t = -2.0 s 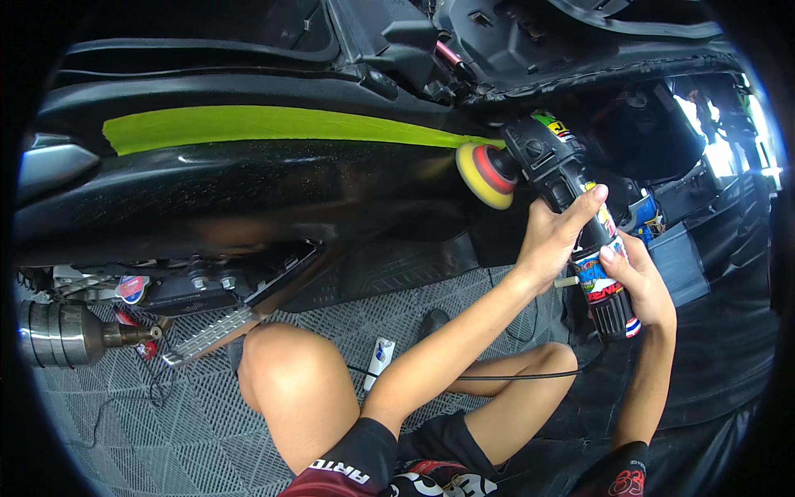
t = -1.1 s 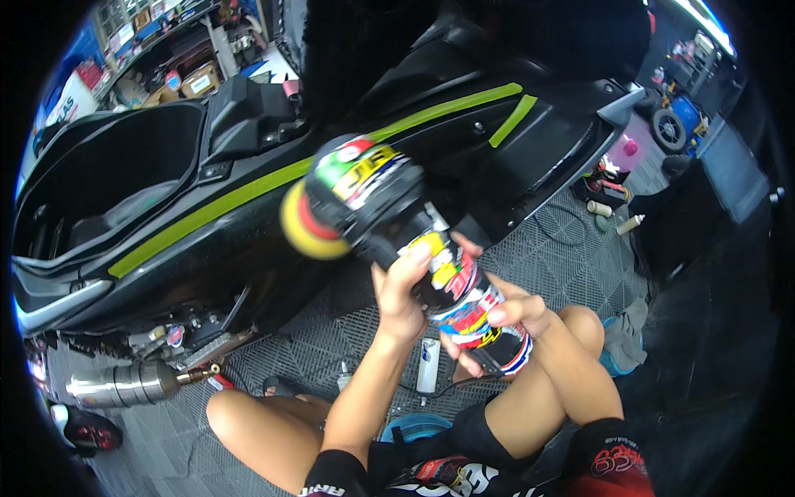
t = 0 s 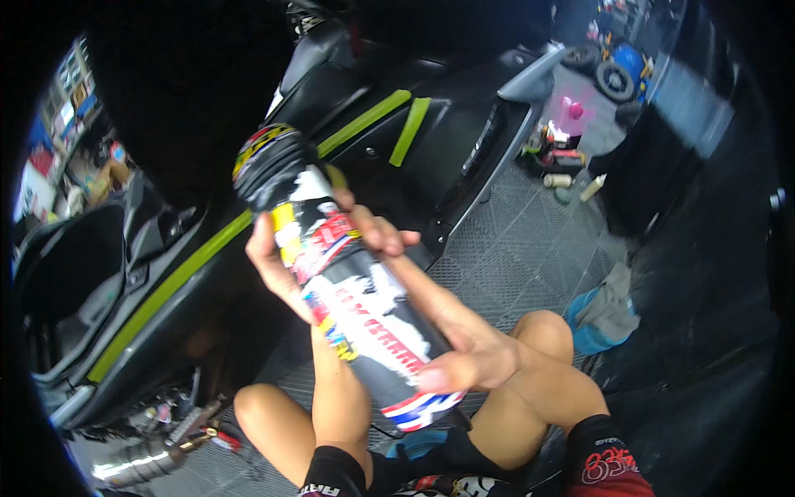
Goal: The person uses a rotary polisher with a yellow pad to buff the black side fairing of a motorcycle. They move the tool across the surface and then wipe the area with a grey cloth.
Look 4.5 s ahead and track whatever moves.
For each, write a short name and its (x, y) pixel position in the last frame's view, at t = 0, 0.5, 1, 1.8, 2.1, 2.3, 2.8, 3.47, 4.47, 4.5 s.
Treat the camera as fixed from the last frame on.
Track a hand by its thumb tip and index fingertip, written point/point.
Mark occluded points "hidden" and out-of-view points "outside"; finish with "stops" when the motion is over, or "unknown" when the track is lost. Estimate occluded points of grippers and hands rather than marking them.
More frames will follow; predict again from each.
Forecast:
sticker-covered rotary polisher with yellow pad: (329, 255) (380, 201) (420, 188) (344, 258) (337, 280) (331, 283) (316, 286) (258, 330) (221, 335) (214, 342)
left hand: (254, 221)/(347, 196) (282, 153)/(391, 157) (332, 119)/(438, 142) (290, 237)/(373, 224) (321, 274)/(365, 264) (346, 297)/(355, 287) (347, 327)/(336, 280) (287, 387)/(257, 338) (240, 435)/(209, 362) (230, 442)/(201, 376)
right hand: (420, 384)/(365, 252) (461, 373)/(388, 210) (476, 338)/(429, 194) (428, 384)/(379, 279) (423, 388)/(371, 335) (395, 391)/(367, 352) (378, 379)/(365, 327) (344, 412)/(322, 360) (324, 441)/(335, 368) (319, 447)/(327, 370)

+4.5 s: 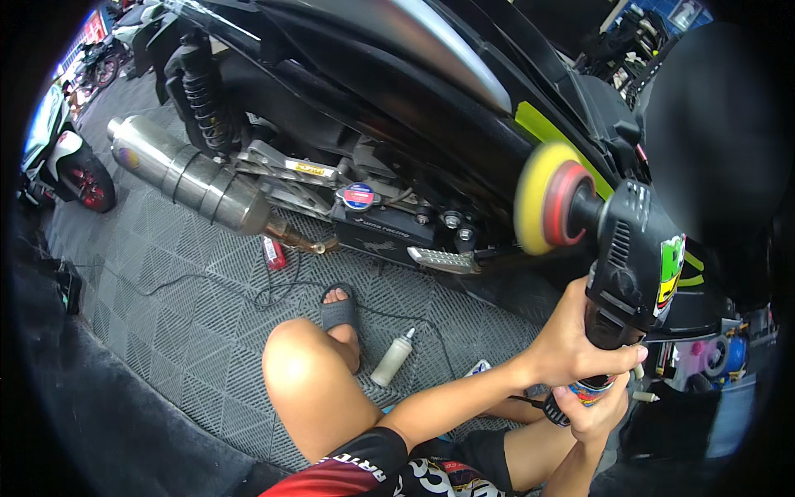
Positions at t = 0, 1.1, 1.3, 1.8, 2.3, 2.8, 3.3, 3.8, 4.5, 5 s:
sticker-covered rotary polisher with yellow pad: (625, 276) (613, 299) (624, 308) (593, 310) (523, 303) (516, 310) (525, 329) (537, 335) (578, 308) (499, 297)
left hand: (637, 356)/(634, 294) (626, 342)/(626, 324) (633, 342)/(628, 322) (594, 350)/(586, 297) (555, 342)/(562, 306) (553, 341)/(550, 313) (562, 361)/(557, 324) (566, 371)/(561, 332) (573, 364)/(575, 297) (542, 351)/(545, 288)
right hand: (556, 391)/(604, 349) (572, 373)/(585, 352) (568, 370)/(577, 355) (530, 342)/(557, 322) (521, 346)/(555, 319) (522, 361)/(548, 331) (531, 362)/(548, 336) (535, 362)/(553, 340) (538, 331)/(565, 314) (522, 307)/(562, 286)

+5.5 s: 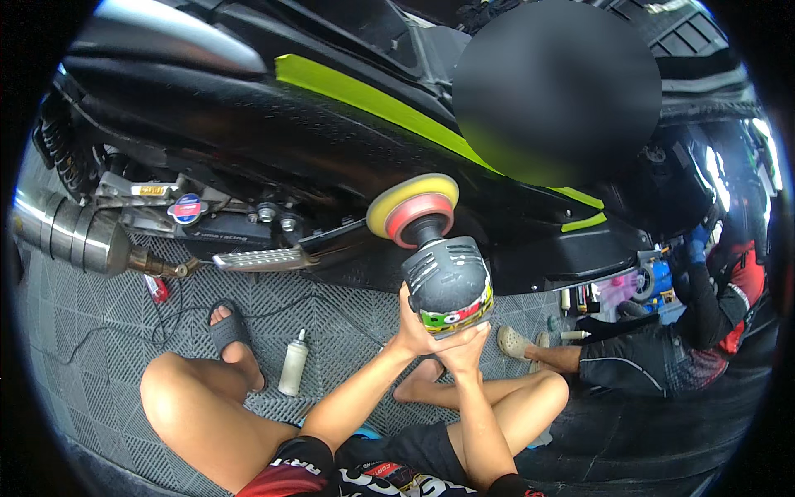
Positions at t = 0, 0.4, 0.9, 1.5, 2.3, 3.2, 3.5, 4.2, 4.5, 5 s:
sticker-covered rotary polisher with yellow pad: (447, 283) (513, 261) (520, 267) (527, 261) (497, 256) (512, 237) (512, 244) (519, 243) (481, 237) (491, 247)
left hand: (472, 330)/(459, 279) (527, 309)/(514, 261) (543, 296)/(538, 269) (543, 289)/(537, 276) (514, 334)/(510, 277) (531, 263)/(533, 231) (512, 245)/(541, 231) (511, 216)/(545, 235) (457, 245)/(521, 211) (464, 228)/(528, 232)
right hand: (431, 322)/(456, 296) (458, 345)/(472, 318) (477, 341)/(484, 321) (479, 334)/(484, 323) (432, 371)/(463, 325) (484, 326)/(495, 282) (488, 324)/(498, 282) (483, 327)/(493, 290) (459, 340)/(472, 294) (472, 338)/(481, 302)

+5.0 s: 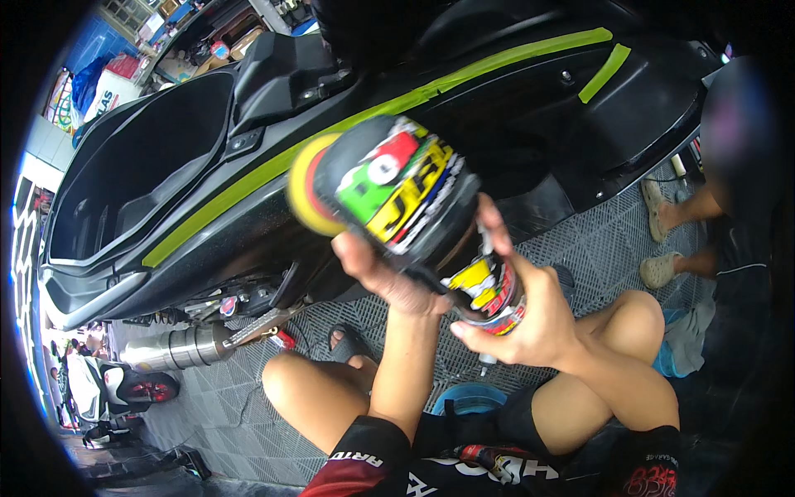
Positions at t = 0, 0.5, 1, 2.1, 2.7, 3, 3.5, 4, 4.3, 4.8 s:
sticker-covered rotary polisher with yellow pad: (420, 217) (522, 222) (388, 289) (353, 324) (373, 292) (418, 260) (463, 239) (370, 286) (360, 295) (462, 236)
left hand: (313, 252)/(460, 166) (481, 170)/(544, 191) (357, 314)/(399, 267) (360, 344)/(346, 305) (391, 304)/(371, 284) (452, 263)/(424, 259) (497, 217)/(465, 235) (376, 288)/(366, 265) (366, 289)/(364, 276) (491, 213)/(463, 234)
right hand: (465, 330)/(481, 271) (478, 304)/(489, 284) (358, 348)/(371, 318) (336, 389)/(320, 358) (333, 362)/(317, 336) (358, 326)/(343, 293) (405, 272)/(399, 244) (337, 359)/(323, 319) (327, 356)/(321, 331) (402, 281)/(391, 249)

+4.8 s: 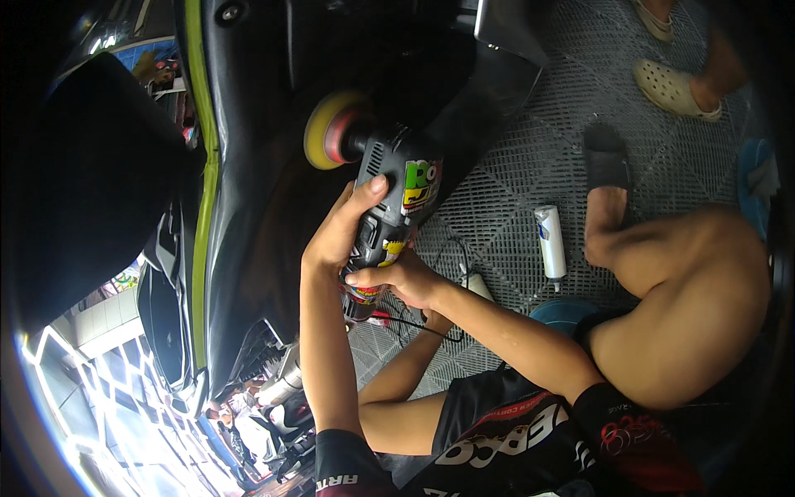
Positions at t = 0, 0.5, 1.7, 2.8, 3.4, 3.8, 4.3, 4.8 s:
sticker-covered rotary polisher with yellow pad: (393, 201) (414, 173) (436, 157) (466, 132) (331, 231) (350, 219) (257, 275) (243, 302)
left hand: (373, 179)/(404, 190) (410, 133)/(433, 165) (401, 124)/(453, 142) (398, 101)/(494, 108) (266, 278)/(337, 177) (278, 261)/(330, 182) (201, 316)/(216, 257) (201, 349)/(199, 292)
right hand: (352, 285)/(342, 252) (371, 251)/(357, 216) (412, 242)/(401, 211) (464, 219)/(465, 150) (418, 321)/(396, 246) (441, 303)/(439, 239) (378, 350)/(374, 273) (366, 369)/(352, 288)

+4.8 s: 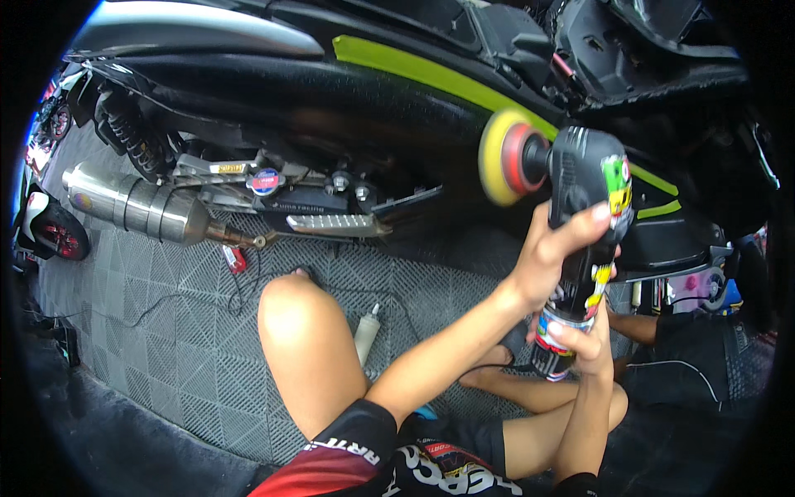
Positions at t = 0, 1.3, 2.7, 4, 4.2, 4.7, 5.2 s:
sticker-covered rotary polisher with yellow pad: (584, 230) (558, 231) (571, 232) (396, 201) (435, 233) (486, 252) (482, 263)
left hand: (604, 209)/(613, 209) (578, 241)/(596, 231) (578, 242)/(589, 239) (410, 262)/(435, 211) (422, 274)/(444, 225) (451, 283)/(469, 242) (456, 294)/(502, 253)
right hand: (549, 331)/(556, 284) (507, 354)/(530, 290) (513, 331)/(550, 280) (412, 295)/(439, 231) (448, 307)/(478, 240) (462, 322)/(478, 285) (482, 329)/(496, 295)

